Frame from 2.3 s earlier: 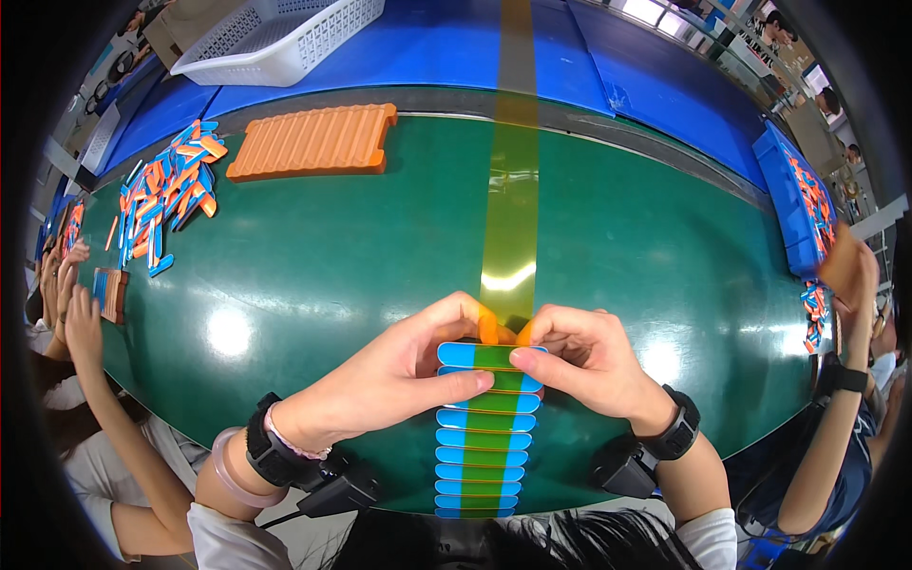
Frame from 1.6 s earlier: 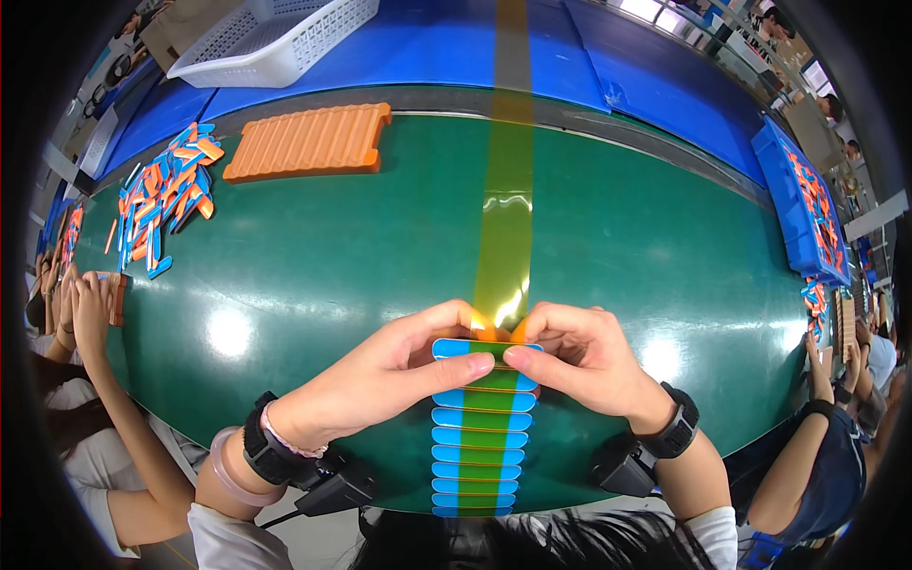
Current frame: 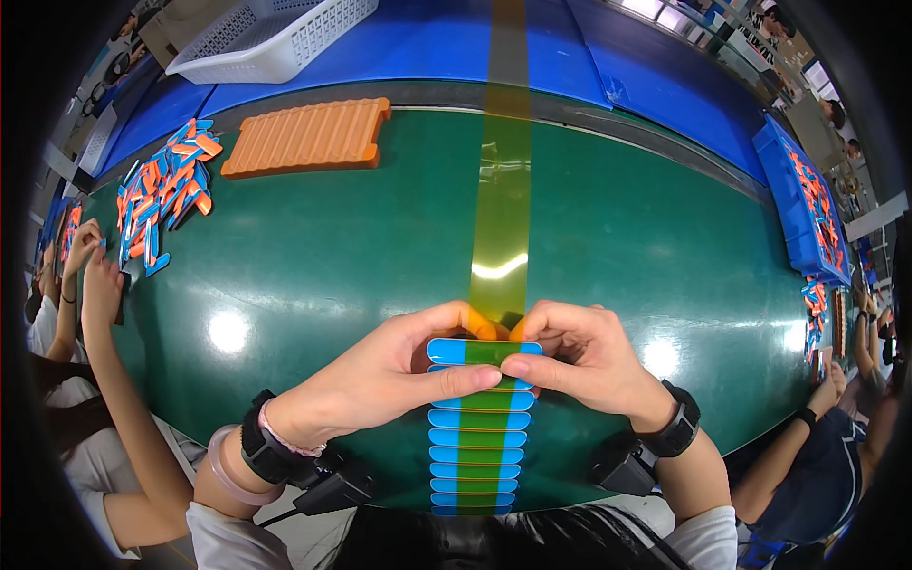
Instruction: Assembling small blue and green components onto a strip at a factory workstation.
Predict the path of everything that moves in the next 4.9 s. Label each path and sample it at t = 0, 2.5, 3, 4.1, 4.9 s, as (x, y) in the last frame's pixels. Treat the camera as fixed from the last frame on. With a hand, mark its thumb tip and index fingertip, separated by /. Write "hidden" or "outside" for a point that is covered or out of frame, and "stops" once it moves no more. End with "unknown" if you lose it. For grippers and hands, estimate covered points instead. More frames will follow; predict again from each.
right hand: (507, 365)/(513, 360) (507, 365)/(517, 358) (506, 366)/(517, 356) (504, 389)/(514, 359) (506, 398)/(509, 356)

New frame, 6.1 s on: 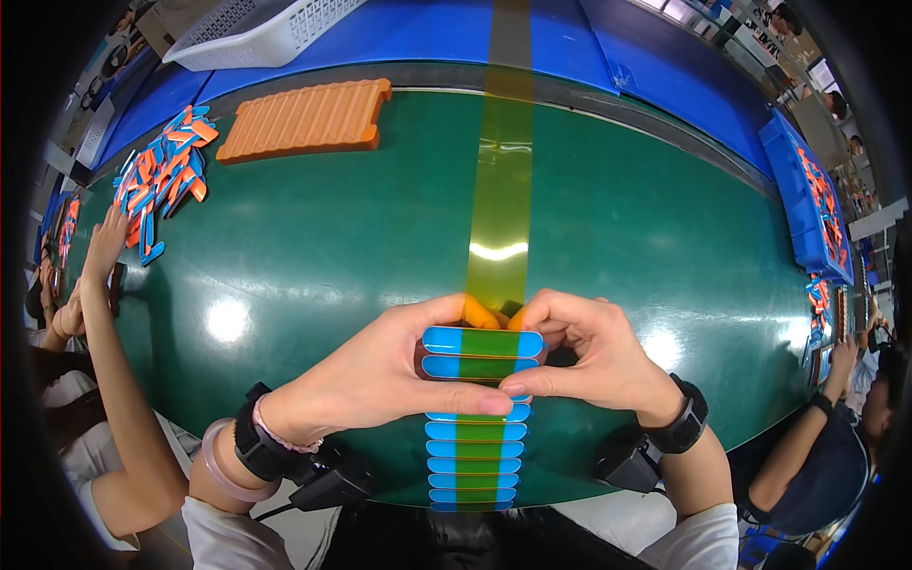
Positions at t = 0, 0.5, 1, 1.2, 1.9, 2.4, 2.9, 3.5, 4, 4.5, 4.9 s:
yellow tape strip with blue pieces: (476, 418) (476, 416) (476, 417) (477, 417) (481, 425) (474, 424) (498, 434) (488, 528) (509, 523) (522, 479) (522, 473)
orange grooved tray: hidden hidden (218, 289) (218, 289) (218, 289) (218, 289) (260, 328) (429, 366) (518, 438) (535, 437) (535, 444)
left hand: (506, 402)/(514, 333) (505, 396)/(514, 332) (506, 398)/(512, 333) (505, 401)/(512, 332) (502, 404)/(503, 330) (239, 401)/(171, 371) (280, 414)/(185, 350) (397, 460)/(353, 405) (469, 525)/(455, 485) (480, 514)/(470, 482) (472, 530)/(483, 534)

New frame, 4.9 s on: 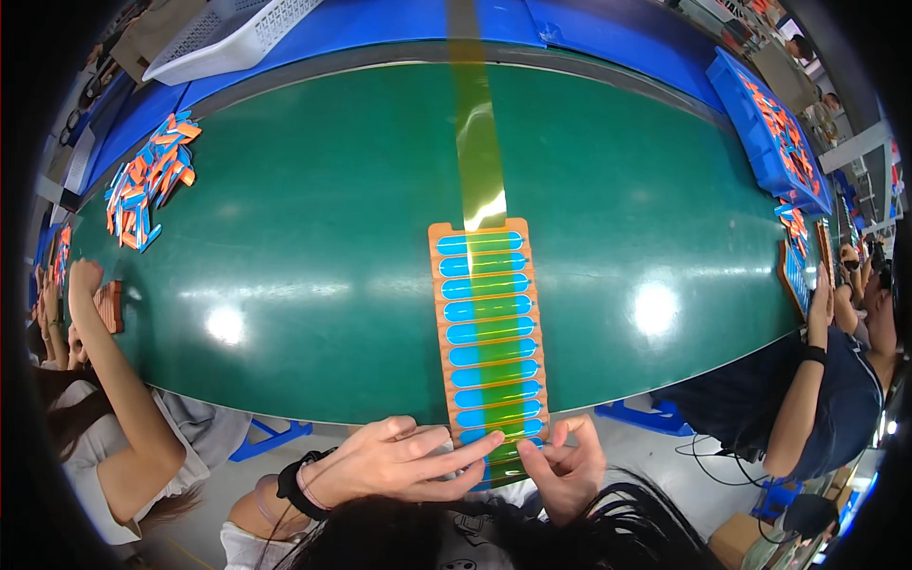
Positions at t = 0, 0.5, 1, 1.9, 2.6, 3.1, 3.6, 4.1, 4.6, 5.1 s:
yellow tape strip with blue pieces: (494, 399) (488, 381) (490, 345) (584, 336) (513, 338) (452, 337) (366, 341) (345, 338) (487, 391) (496, 445)
orange grooved tray: (487, 338) (487, 338) (487, 338) (487, 338) (269, 114) (260, 112) stops
orange grooved tray: (794, 279) (794, 279) (794, 279) (794, 279) (794, 279) (678, 271) (638, 289) (414, 257) (412, 259) (416, 266)
left hand: (452, 464)/(463, 466) (458, 468)/(479, 466) (472, 85)/(487, 109) (468, 136)/(457, 87) (286, 152)/(271, 88) (399, 203)/(435, 202) (335, 250)/(361, 257) (322, 242)/(331, 252) (477, 393)/(471, 392) (423, 375)/(380, 325)
right hand: (521, 449)/(554, 439) (523, 427)/(556, 403) (503, 415)/(539, 390) (639, 230)/(624, 162) (563, 278)/(564, 188) (642, 354)/(713, 291) (602, 387)/(698, 318) (422, 360)/(478, 276) (496, 389)/(494, 379) (506, 443)/(518, 431)

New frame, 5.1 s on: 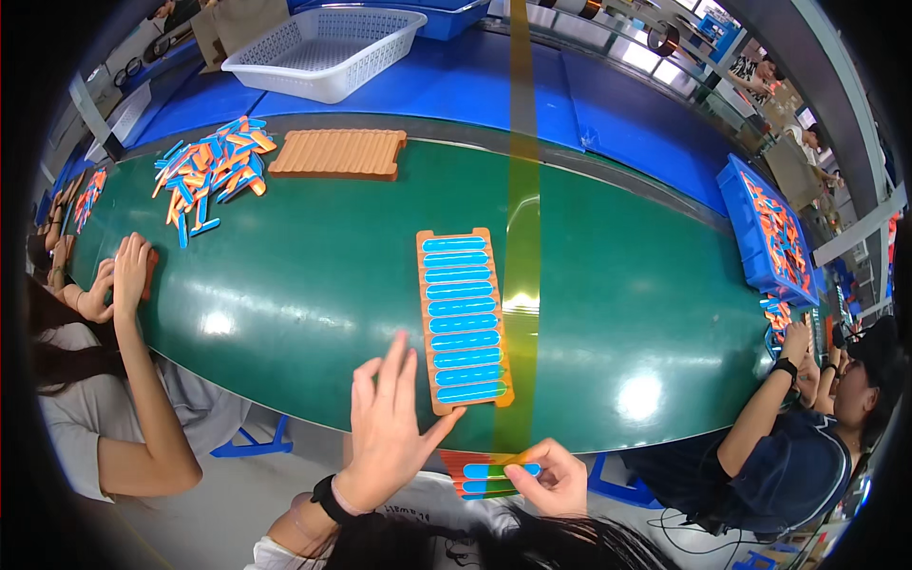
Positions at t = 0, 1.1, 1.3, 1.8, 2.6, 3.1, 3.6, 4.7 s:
yellow tape strip with blue pieces: (494, 475) (504, 426) (504, 422) (506, 388) (513, 367) (507, 364) (509, 360) (488, 373)
orange grooved tray: (463, 319) (507, 360) stops
left hand: (444, 408)/(420, 360) (452, 462)/(469, 460) (454, 463)/(476, 462) (456, 470)/(476, 464) (504, 188)/(481, 168) (523, 182)/(522, 186) (509, 141)/(528, 148) (509, 300)/(526, 308)
right hand: (503, 474)/(515, 466) (511, 456)/(546, 449) (522, 456)/(554, 450) (525, 428)/(553, 413) (506, 436)/(540, 413) (500, 344)/(529, 324) (568, 267)/(582, 247) (553, 264)/(553, 242)

